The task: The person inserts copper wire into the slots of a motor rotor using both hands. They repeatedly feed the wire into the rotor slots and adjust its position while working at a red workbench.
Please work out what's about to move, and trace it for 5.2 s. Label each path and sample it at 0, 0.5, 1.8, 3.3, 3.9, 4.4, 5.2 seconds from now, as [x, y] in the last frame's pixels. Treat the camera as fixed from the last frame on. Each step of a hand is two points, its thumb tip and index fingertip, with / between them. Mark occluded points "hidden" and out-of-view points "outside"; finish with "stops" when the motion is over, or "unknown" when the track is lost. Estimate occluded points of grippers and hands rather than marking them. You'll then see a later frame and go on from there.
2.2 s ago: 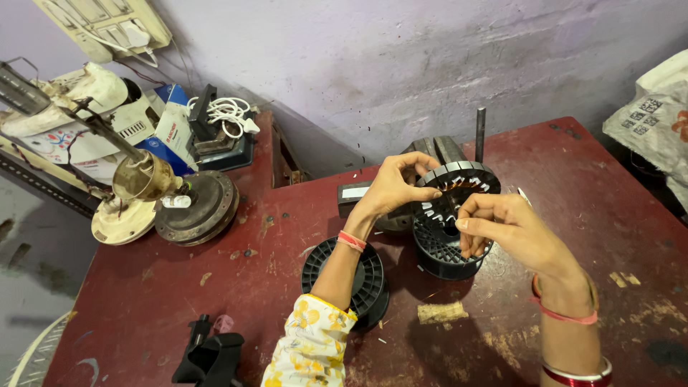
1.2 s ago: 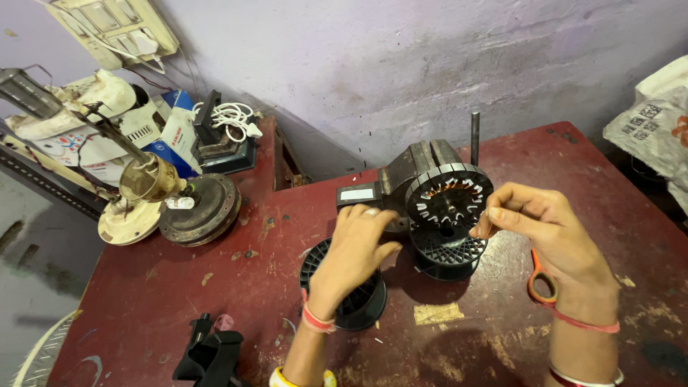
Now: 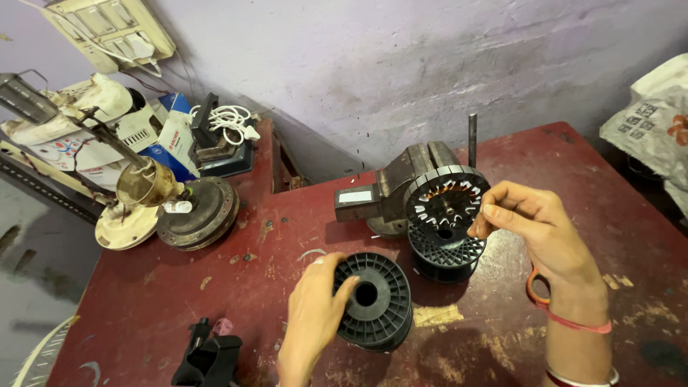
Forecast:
black ribbed plastic spool: [371, 301] [345, 293] [365, 311] stops
thin copper wire: [476, 211] [493, 205] [471, 219] [424, 191] [427, 191] [431, 187] [459, 192]
left hand: [353, 279]/[340, 258] [301, 274]/[294, 268] [447, 227]/[461, 206] [413, 165]/[412, 170] [416, 170]/[417, 174] [418, 160]/[421, 165] [424, 180]/[427, 173]
right hand: [490, 209]/[484, 216] [509, 203]/[501, 209] [496, 219]/[484, 226] [433, 211]/[435, 204] [436, 207]/[436, 197] [439, 200]/[439, 193] [481, 196]/[477, 193]

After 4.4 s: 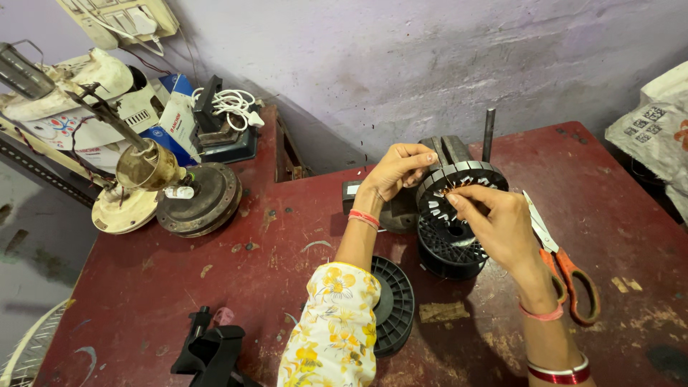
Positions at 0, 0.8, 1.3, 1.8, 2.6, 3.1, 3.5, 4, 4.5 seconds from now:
thin copper wire: [443, 183] [472, 189] [479, 195] [476, 206] [467, 208] [478, 220] [472, 210] [439, 182] [440, 186]
left hand: [430, 155]/[433, 160] [435, 175]/[438, 168] [434, 176]/[433, 170] [438, 176]/[438, 172] [436, 168]/[434, 162] [458, 223]/[471, 213] [467, 222]/[460, 224] [415, 169]/[415, 176] [426, 168]/[424, 169]
right hand: [454, 196]/[452, 189] [497, 194]/[493, 191] [512, 193]/[498, 198] [503, 207]/[495, 213] [486, 224]/[479, 231] [502, 217]/[491, 221] [488, 186]/[476, 186] [458, 194]/[452, 189] [455, 193]/[454, 187]

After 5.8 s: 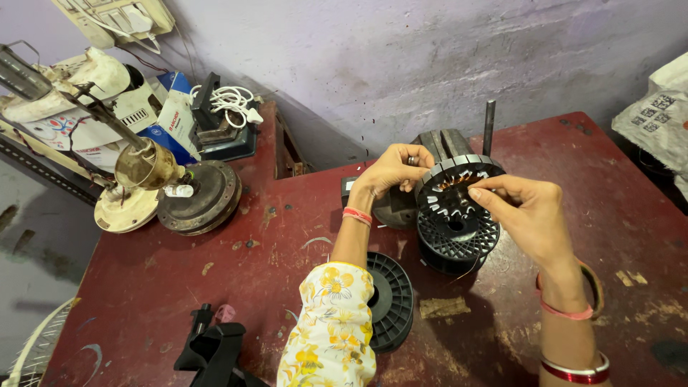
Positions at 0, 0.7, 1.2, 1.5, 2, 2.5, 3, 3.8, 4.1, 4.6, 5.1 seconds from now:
black ribbed plastic spool: [368, 302] [368, 302] [368, 302] [368, 302] [368, 302] [368, 302] [335, 304] [340, 276] stops
thin copper wire: [457, 186] [466, 197] [466, 205] [462, 211] [457, 220] [459, 226] [465, 226] [468, 227] [464, 228] [475, 213] [460, 182]
left hand: [429, 173]/[430, 170] [429, 172]/[429, 168] [433, 168]/[433, 163] [434, 172]/[439, 169] [433, 156]/[433, 155] [442, 192]/[435, 185] [357, 280]/[342, 251] [315, 242]/[312, 236] [324, 266]/[324, 244] [459, 230]/[453, 224] [459, 192]/[451, 200]
right hand: [476, 192]/[475, 185] [488, 200]/[480, 202] [486, 216]/[480, 217] [475, 226]/[471, 230] [469, 240]/[464, 243] [470, 241]/[467, 245] [476, 244]/[474, 244] [480, 242]/[476, 242] [475, 243]/[472, 243] [499, 210]/[489, 206] [466, 169]/[460, 171]

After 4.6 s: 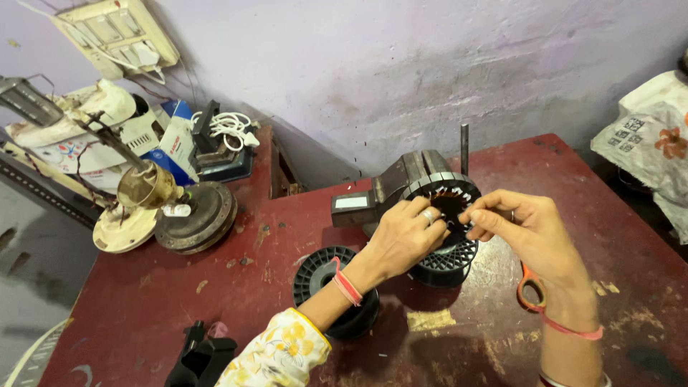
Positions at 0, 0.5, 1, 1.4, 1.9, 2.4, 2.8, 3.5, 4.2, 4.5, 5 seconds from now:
thin copper wire: [458, 219] [443, 191] [425, 188] [414, 193] [415, 193] [415, 196] [418, 192] [447, 197] [454, 195] [454, 205] [450, 218]
left hand: [444, 236]/[438, 230] [441, 200]/[435, 208] [419, 186]/[419, 188] [408, 178]/[408, 180] [404, 176]/[403, 176] [403, 181]/[402, 180] [409, 174]/[406, 174] [409, 192]/[418, 187] stops
right hand: [478, 216]/[470, 213] [448, 179]/[443, 182] [433, 190]/[431, 187] [424, 207]/[421, 200] [427, 208]/[424, 201] [429, 208]/[425, 198] [427, 207]/[424, 196] [464, 203]/[464, 188] [469, 190]/[460, 189] [476, 204]/[468, 208] [468, 231]/[460, 233]

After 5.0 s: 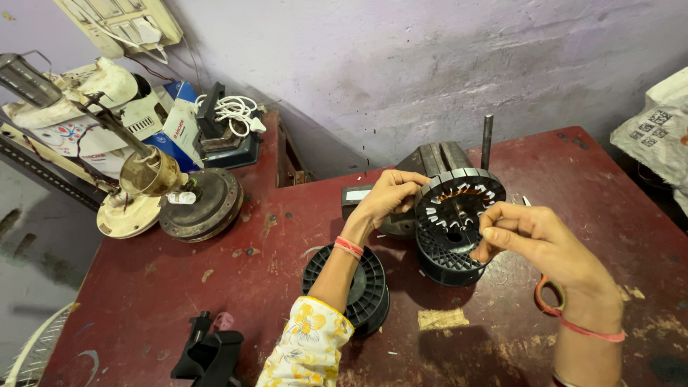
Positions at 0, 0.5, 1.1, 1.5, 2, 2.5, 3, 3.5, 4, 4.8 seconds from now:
thin copper wire: [468, 218] [470, 221] [471, 222] [473, 223] [475, 224] [476, 228] [457, 216] [435, 205] [436, 199] [444, 204]
left hand: [418, 189]/[434, 184] [441, 369]/[444, 369] [413, 385]/[412, 380] [414, 381]/[412, 377] outside [454, 236]/[466, 219] [447, 229]/[442, 225] [429, 188]/[428, 194] [422, 171]/[421, 175] [430, 174]/[432, 178]
right hand: [487, 234]/[478, 236] [486, 236]/[476, 237] [488, 231]/[481, 237] [491, 231]/[482, 235] [493, 233]/[486, 238] [492, 234]/[484, 235] [469, 207]/[459, 197] [441, 220]/[441, 205] [448, 217]/[446, 209] [456, 219]/[454, 205]

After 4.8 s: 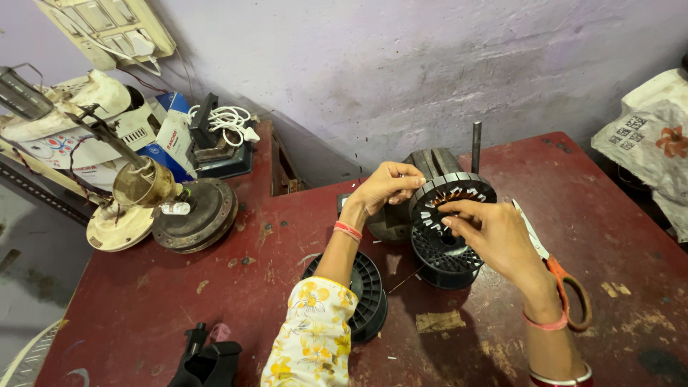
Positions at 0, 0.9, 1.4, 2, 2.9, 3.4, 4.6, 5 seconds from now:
thin copper wire: [435, 209] [459, 219] [456, 212] [456, 240] [453, 253] [461, 253] [451, 209] [435, 204]
left hand: [421, 180]/[422, 184] [428, 183]/[428, 179] [423, 185]/[426, 180] [431, 186]/[428, 183] [427, 184]/[428, 178] [430, 215]/[454, 204] [439, 198]/[443, 211] [424, 175]/[424, 175]
right hand: [447, 222]/[445, 209] [476, 231]/[472, 224] [479, 229]/[474, 222] [471, 258]/[464, 255] [465, 279]/[457, 275] [469, 276]/[463, 273] [456, 209]/[443, 200] [446, 219]/[440, 212]

